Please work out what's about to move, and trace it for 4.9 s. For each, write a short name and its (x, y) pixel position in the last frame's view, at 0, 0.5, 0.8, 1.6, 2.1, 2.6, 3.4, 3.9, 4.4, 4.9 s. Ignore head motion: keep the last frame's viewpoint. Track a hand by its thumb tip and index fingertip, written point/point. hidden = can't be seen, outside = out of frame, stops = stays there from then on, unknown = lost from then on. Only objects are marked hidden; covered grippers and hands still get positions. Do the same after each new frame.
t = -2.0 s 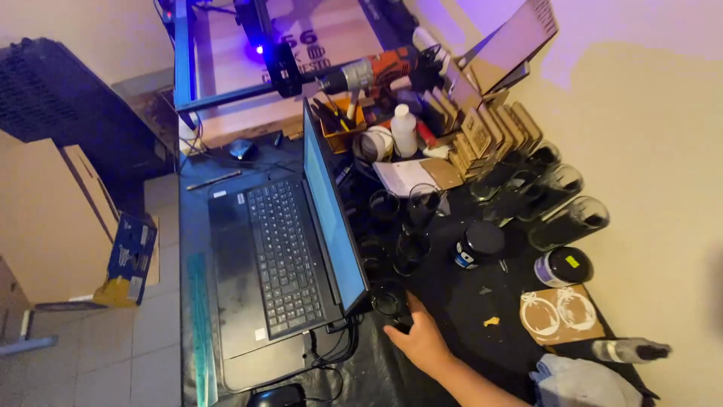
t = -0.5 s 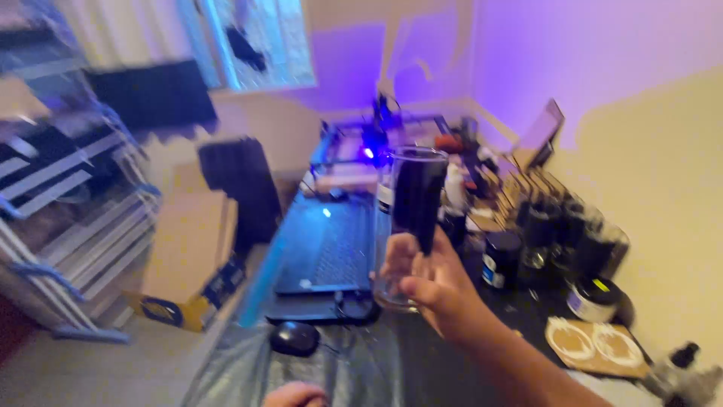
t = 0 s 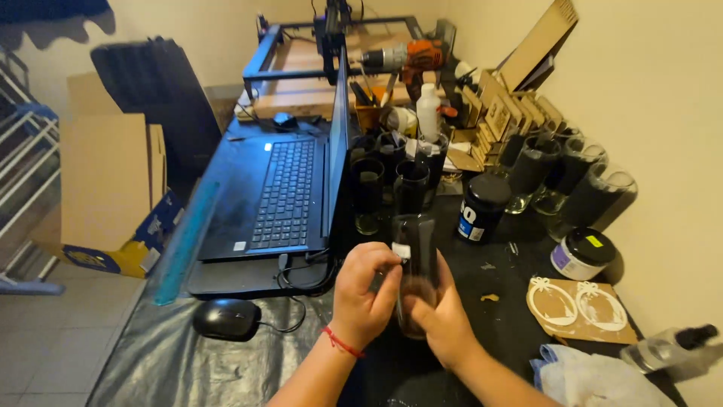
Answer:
tall glass with black painted patch: (416, 271) (407, 282) (405, 280) (411, 267) (413, 264) (400, 260) (423, 296) (417, 286) (411, 276) (418, 287)
tall glass with wide black band: (596, 206) (596, 206) (596, 206) (596, 206) (596, 206) (596, 206) (607, 176) outside outside (593, 163)
left hand: (392, 268)/(394, 263) (384, 265)/(384, 260) (384, 265)/(385, 260) (391, 279)/(390, 265) (391, 276)/(398, 267) (411, 300)/(396, 274) (437, 329)/(418, 271) unknown
right hand: (404, 297)/(419, 247) (394, 310)/(417, 254) (395, 308)/(421, 255) (409, 292)/(441, 243) (422, 299)/(438, 241) (415, 299)/(433, 239) (657, 167)/(632, 164) unknown

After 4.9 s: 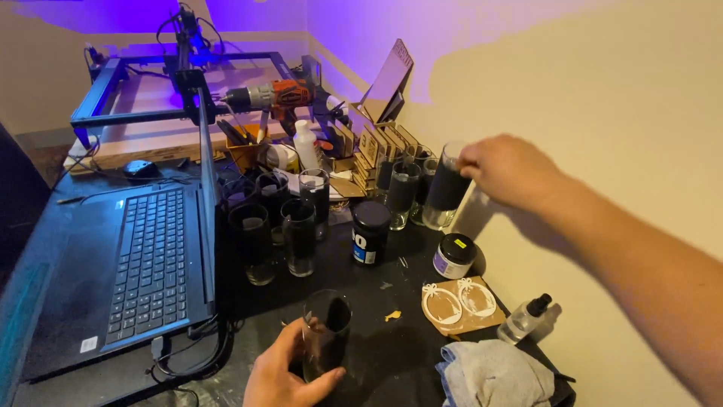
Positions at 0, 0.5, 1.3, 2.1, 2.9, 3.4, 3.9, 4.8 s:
tall glass with black painted patch: (325, 337) (327, 337) (303, 306) (314, 328) (312, 336) (313, 336) (315, 336) (324, 318)
tall glass with wide black band: (447, 187) (433, 209) (439, 214) stops
left hand: (339, 373)/(324, 330) (340, 369)/(321, 319) (310, 347)/(298, 305) (288, 327)/(286, 319) (298, 332)/(290, 329) (295, 329)/(294, 330) (302, 336)/(291, 331) (301, 332)/(300, 329)
right hand: (465, 172)/(463, 173) (449, 196)/(449, 201) (305, 346)/(318, 310) (305, 371)/(320, 306) (307, 382)/(313, 329) (308, 383)/(309, 336) (310, 385)/(307, 337) (303, 350)/(329, 290)

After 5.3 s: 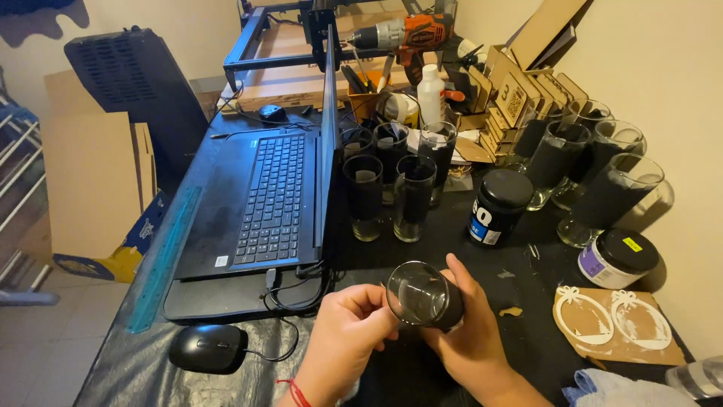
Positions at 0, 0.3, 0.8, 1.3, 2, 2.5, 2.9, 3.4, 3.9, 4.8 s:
tall glass with black painted patch: (425, 297) (418, 296) (416, 295) (420, 293) (413, 300) (410, 308) (412, 309) (426, 315) (440, 322) (447, 323)
small white barcode sticker: hidden (394, 312) (394, 305) (401, 298) (391, 305) (388, 306) (391, 304) (410, 317) (424, 334) (425, 341)
left hand: (400, 312)/(400, 319) (390, 312)/(391, 322) (387, 312)/(388, 319) (404, 314)/(396, 313) (390, 313)/(388, 324) (384, 315)/(378, 326) (385, 308)/(386, 320) (400, 312)/(395, 310) (418, 324)/(411, 327) (415, 332)/(411, 341)
right hand: (420, 321)/(453, 259) (407, 338)/(428, 268) (401, 344)/(409, 293) (399, 347)/(407, 292) (400, 354)/(407, 288) (404, 361)/(396, 309) (410, 358)/(397, 304) (415, 364)/(400, 313) (412, 370)/(408, 334) (416, 374)/(410, 309)

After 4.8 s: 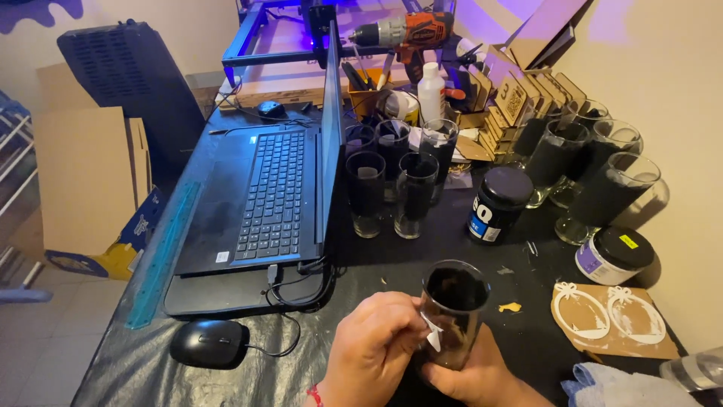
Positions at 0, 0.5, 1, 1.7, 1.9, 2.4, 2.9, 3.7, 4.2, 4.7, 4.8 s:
tall glass with black painted patch: (452, 317) (457, 320) (446, 322) (458, 355) (475, 357) (480, 347) (485, 347) (484, 342) (486, 340) (490, 332) (489, 325)
small white barcode sticker: (433, 333) (436, 341) (427, 344) (417, 353) (438, 370) (447, 366) (450, 372) (450, 342) (446, 349) (451, 343) (450, 339)
left hand: (422, 325)/(418, 333) (430, 330)/(411, 337) (409, 320)/(406, 324) (403, 345)/(403, 351) (430, 356)/(430, 355) (433, 373)/(436, 377) (440, 375)/(432, 376) (443, 337)/(442, 353) (434, 336)/(441, 348) stops
right hand: (421, 366)/(415, 304) (426, 371)/(429, 290) (420, 367)/(407, 323) (417, 366)/(437, 286) (445, 326)/(463, 279) (434, 312)/(483, 299) (436, 326)/(490, 300) (453, 301)/(503, 301) (467, 301)/(495, 291) (441, 316)/(471, 278) (457, 308)/(466, 275)

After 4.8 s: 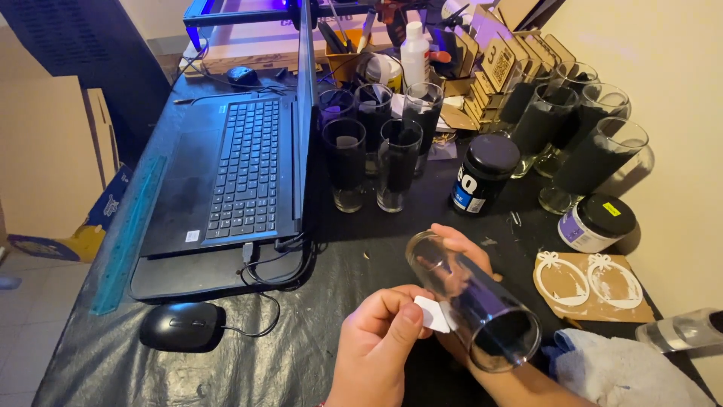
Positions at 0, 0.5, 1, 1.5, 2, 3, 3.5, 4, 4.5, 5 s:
tall glass with black painted patch: (472, 300) (476, 276) (435, 243) (423, 249) (415, 259) (267, 300) (265, 292) stops
tall glass with black painted patch: (398, 165) (398, 165) (398, 165) (398, 165) (398, 165) (398, 165) (398, 165) (418, 181) (407, 253) (403, 273)
small white barcode sticker: (433, 314) (422, 316) (258, 353) (117, 384) (114, 390) (109, 402) stops
left hand: (416, 308)/(419, 323) (419, 313)/(419, 328) (415, 318)/(413, 308) outside outside outside outside/(186, 399) outside/(294, 401) (392, 246)/(394, 249) (380, 264)/(380, 256)
right hand: (440, 283)/(449, 249) (411, 277)/(429, 239) (407, 307)/(423, 253) (388, 284)/(405, 278) (384, 300)/(404, 268) (275, 347)/(272, 313) (390, 209)/(423, 169) (404, 210)/(416, 185) (407, 260)/(400, 228) (390, 296)/(407, 237)

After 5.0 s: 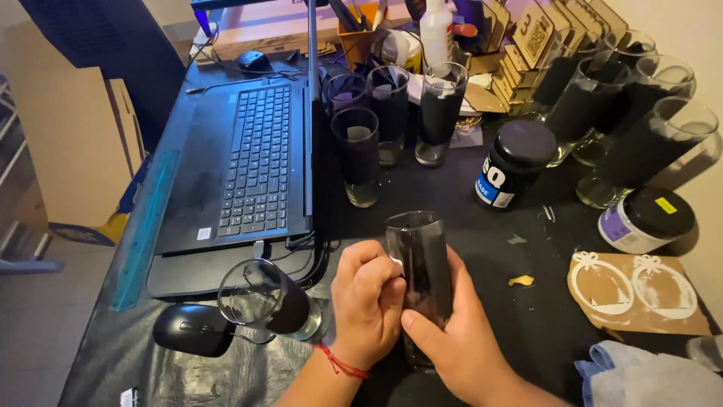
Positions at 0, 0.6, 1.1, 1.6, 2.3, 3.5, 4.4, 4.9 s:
tall glass with black painted patch: (421, 285) (425, 294) (428, 301) (430, 302) (431, 302) (455, 290) (454, 264) (444, 283)
left hand: (395, 280)/(396, 270) (398, 289)/(402, 283) (402, 318)/(395, 291) (406, 309)/(404, 293) (410, 320)/(404, 295) (414, 299)/(414, 312) (427, 292)/(422, 290) (421, 306)/(411, 282)
right hand: (407, 312)/(427, 244) (411, 330)/(432, 252) (409, 337)/(429, 260) (410, 338)/(423, 265) (410, 336)/(421, 270) (410, 293)/(437, 247) (407, 300)/(421, 280) (429, 333)/(426, 295)

